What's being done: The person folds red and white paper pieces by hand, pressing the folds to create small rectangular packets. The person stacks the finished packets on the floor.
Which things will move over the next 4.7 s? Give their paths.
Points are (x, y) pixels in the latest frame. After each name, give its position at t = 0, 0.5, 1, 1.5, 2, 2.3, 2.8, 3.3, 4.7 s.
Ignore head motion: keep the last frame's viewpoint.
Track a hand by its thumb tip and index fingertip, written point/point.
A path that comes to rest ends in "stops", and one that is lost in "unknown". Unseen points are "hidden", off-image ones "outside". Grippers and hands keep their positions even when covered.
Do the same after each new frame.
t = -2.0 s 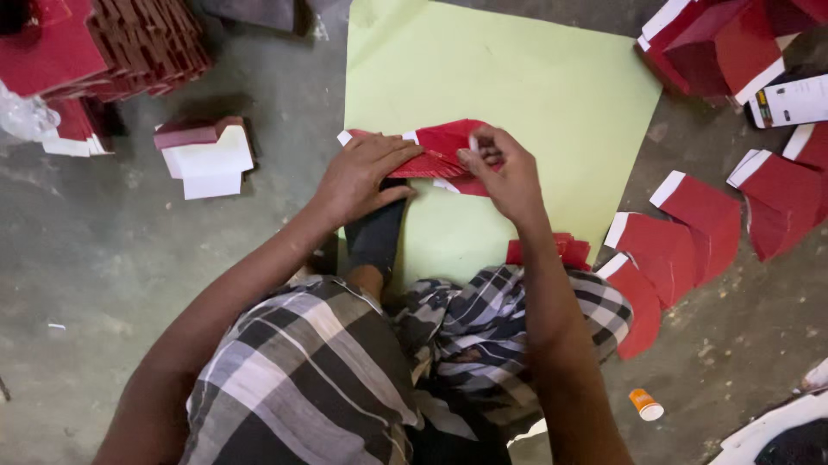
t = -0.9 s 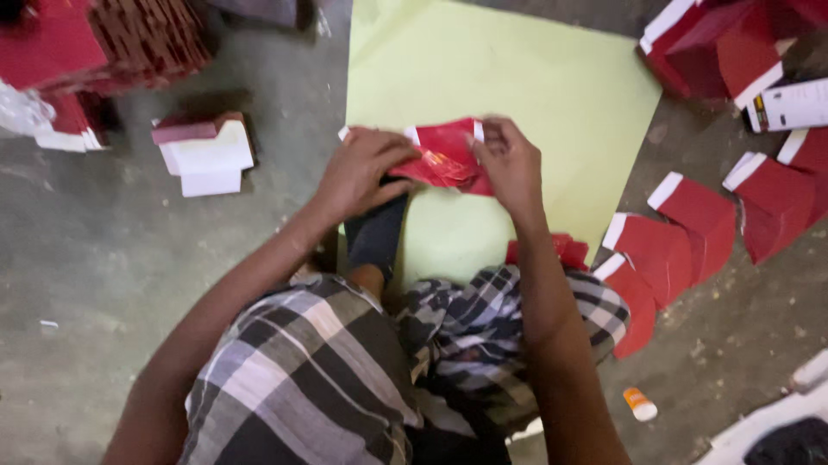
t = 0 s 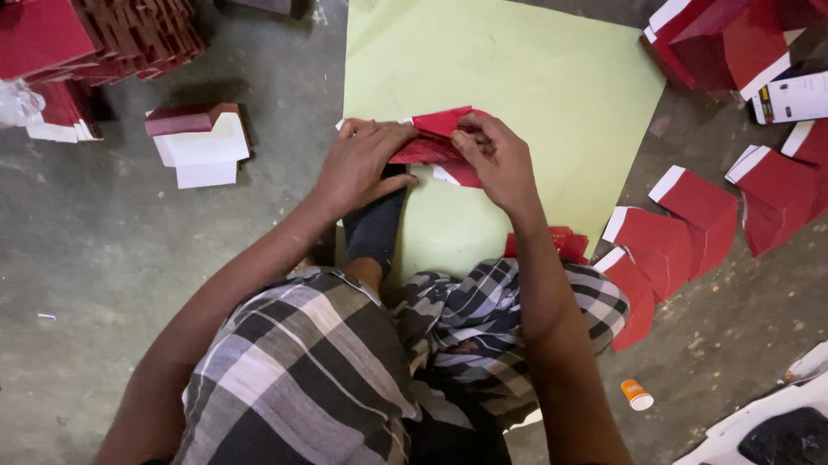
right hand: (462, 135)/(464, 122) (455, 140)/(461, 118) (467, 133)/(471, 125) (460, 129)/(471, 118) (461, 135)/(477, 117) (466, 135)/(475, 124) (462, 131)/(472, 122) (454, 131)/(463, 118) (443, 128)/(451, 113)

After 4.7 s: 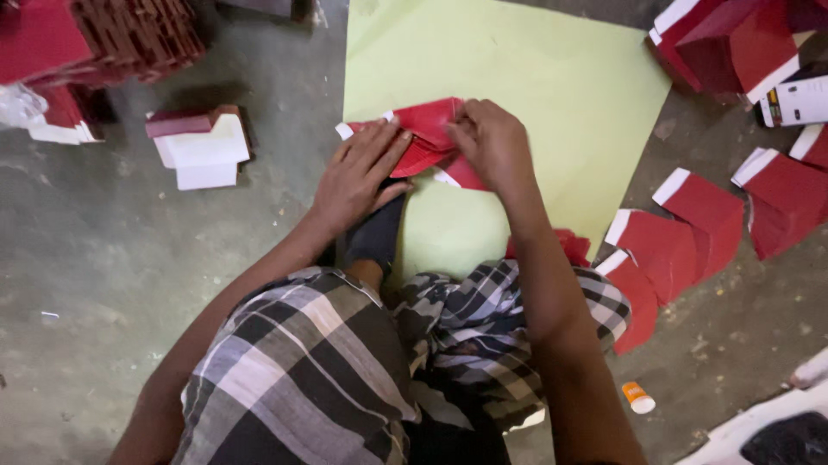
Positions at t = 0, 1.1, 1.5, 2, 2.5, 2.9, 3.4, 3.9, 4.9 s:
stack of red and white paper pieces: (428, 139) (426, 138) (424, 136) (421, 135) (417, 136) (415, 129) (415, 128) (411, 128) (403, 130)
left hand: (409, 190)/(406, 134) (401, 184)/(401, 139) (384, 168)/(399, 136) (379, 169)/(397, 136) (382, 172)/(396, 136) (377, 167)/(392, 134) (379, 166)/(390, 130) (377, 170)/(385, 131) (372, 165)/(380, 125)
right hand: (442, 129)/(451, 114) (439, 125)/(448, 107) (437, 126)/(450, 109) (429, 128)/(441, 112) (424, 126)/(434, 109) (429, 120)/(442, 102) (422, 118)/(438, 101) (414, 121)/(427, 101) (413, 122)/(425, 104)

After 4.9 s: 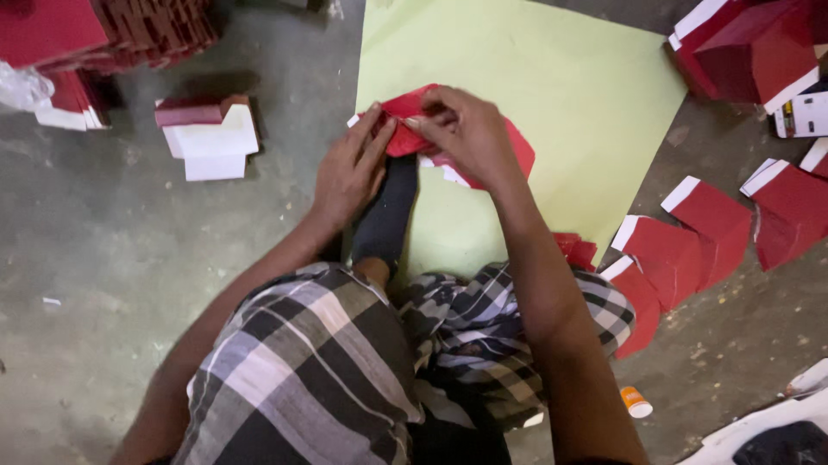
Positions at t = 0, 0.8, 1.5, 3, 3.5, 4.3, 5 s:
stack of red and white paper pieces: (414, 129) (417, 127) (413, 128) (415, 125) (421, 115) (454, 138) (426, 117)
left hand: (381, 163)/(391, 123) (381, 157)/(387, 121) (379, 156)/(382, 124) (382, 136)/(386, 91) (398, 134)/(394, 81) (423, 131)/(410, 81) (411, 131)/(389, 77)
right hand: (425, 122)/(438, 104) (417, 116)/(434, 95) (410, 113)/(424, 92) (427, 106)/(423, 83) (426, 121)/(421, 96) (512, 102)/(574, 60) (437, 131)/(470, 118)

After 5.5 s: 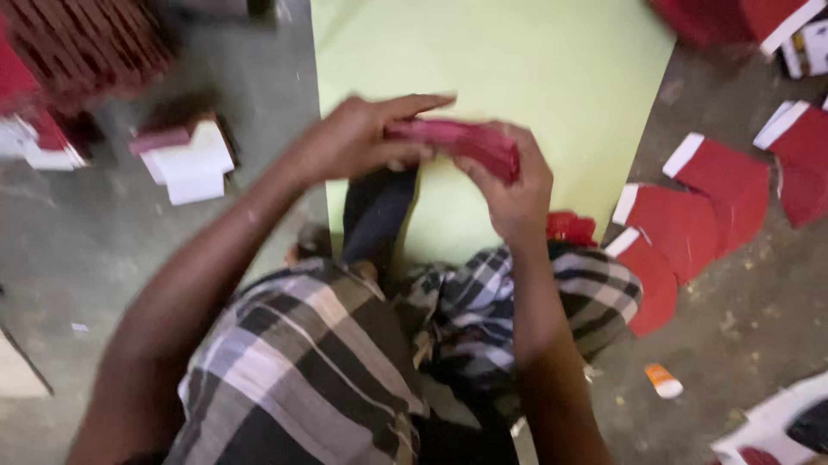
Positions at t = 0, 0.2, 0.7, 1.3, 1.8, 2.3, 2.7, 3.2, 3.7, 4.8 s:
stack of red and white paper pieces: (455, 139) (451, 151) (451, 161) (435, 131) (423, 123) (454, 185) (434, 197) (422, 167) (409, 124) (416, 124)
left hand: (427, 155)/(444, 109) (432, 168)/(436, 122) (421, 182)/(441, 137) (410, 153)/(425, 102) (406, 136)/(404, 95) (444, 189)/(451, 167) (426, 197)/(445, 187) (421, 182)/(426, 150) (395, 153)/(391, 96) (403, 106)/(407, 96)
right hand: (467, 161)/(495, 128) (458, 178)/(486, 142) (457, 176)/(485, 140) (528, 156)/(554, 97) (476, 108)/(422, 88) (501, 160)/(511, 122) (457, 170)/(499, 124) (479, 156)/(504, 117) (489, 130)/(535, 81) (413, 132)/(459, 92)

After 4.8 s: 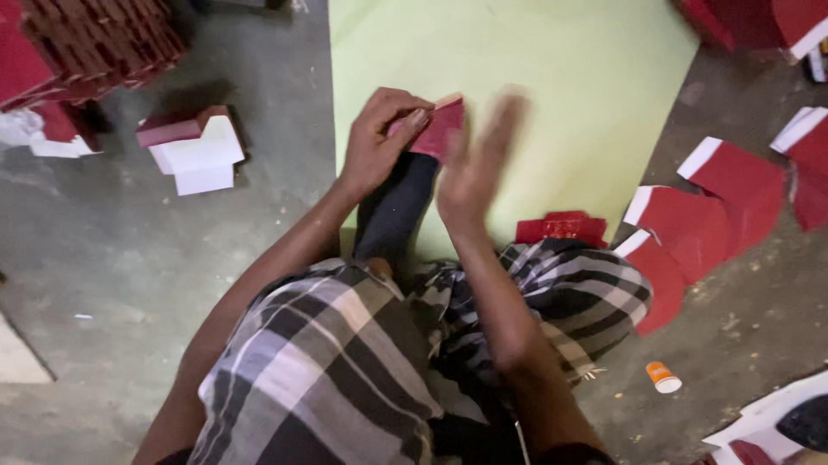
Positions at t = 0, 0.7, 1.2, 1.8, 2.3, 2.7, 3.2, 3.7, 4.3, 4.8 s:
stack of red and white paper pieces: (435, 129) (443, 137) (433, 138) (467, 160) (423, 64) (469, 166) (434, 126) (440, 131) (438, 135) (433, 134)
left hand: (423, 111)/(426, 100) (423, 117)/(428, 114) (424, 159)/(420, 113) (463, 187)/(449, 155) (415, 96)/(398, 63) (463, 179)/(459, 145) (419, 138)/(430, 87) (427, 153)/(434, 89) (426, 157)/(439, 101) (428, 145)/(432, 93)
right hand: (431, 137)/(478, 96) (486, 148)/(486, 81) (497, 146)/(460, 85) (535, 106)/(491, 136) (487, 148)/(450, 121) (541, 123)/(483, 134) (407, 191)/(457, 137) (488, 155)/(508, 95) (493, 143)/(500, 72) (496, 142)/(466, 69)

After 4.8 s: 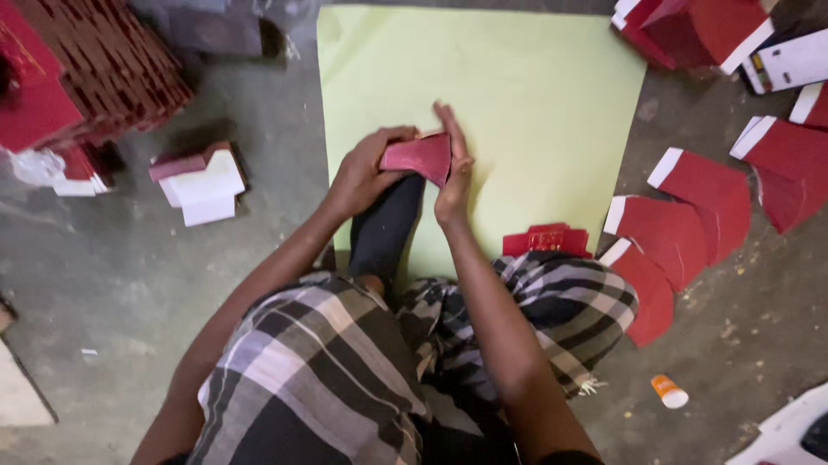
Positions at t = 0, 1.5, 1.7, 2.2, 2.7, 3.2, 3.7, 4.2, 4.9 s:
stack of red and white paper pieces: (418, 156) (594, 351) (594, 384) (627, 450) (602, 259) (695, 180) (696, 168) (703, 167) (662, 113)
stack of red and white paper pieces: (705, 195) (705, 195) (705, 195) (705, 195) (705, 195) (705, 195) (708, 199) (720, 200) (465, 152)
left hand: (415, 167)/(415, 119) (584, 384)/(578, 341) (590, 404)/(583, 366) (603, 448)/(620, 423) (611, 265)/(607, 247) (736, 177)/(720, 164) (740, 163)/(716, 153) (754, 161)/(725, 152) (644, 117)/(645, 92)
right hand: (475, 158)/(446, 97) (667, 370)/(621, 336) (664, 416)/(635, 364) outside/(680, 423) (715, 339)/(707, 316) (794, 267)/(778, 258) (721, 181)/(787, 165) (738, 183)/(785, 167) (508, 134)/(556, 93)

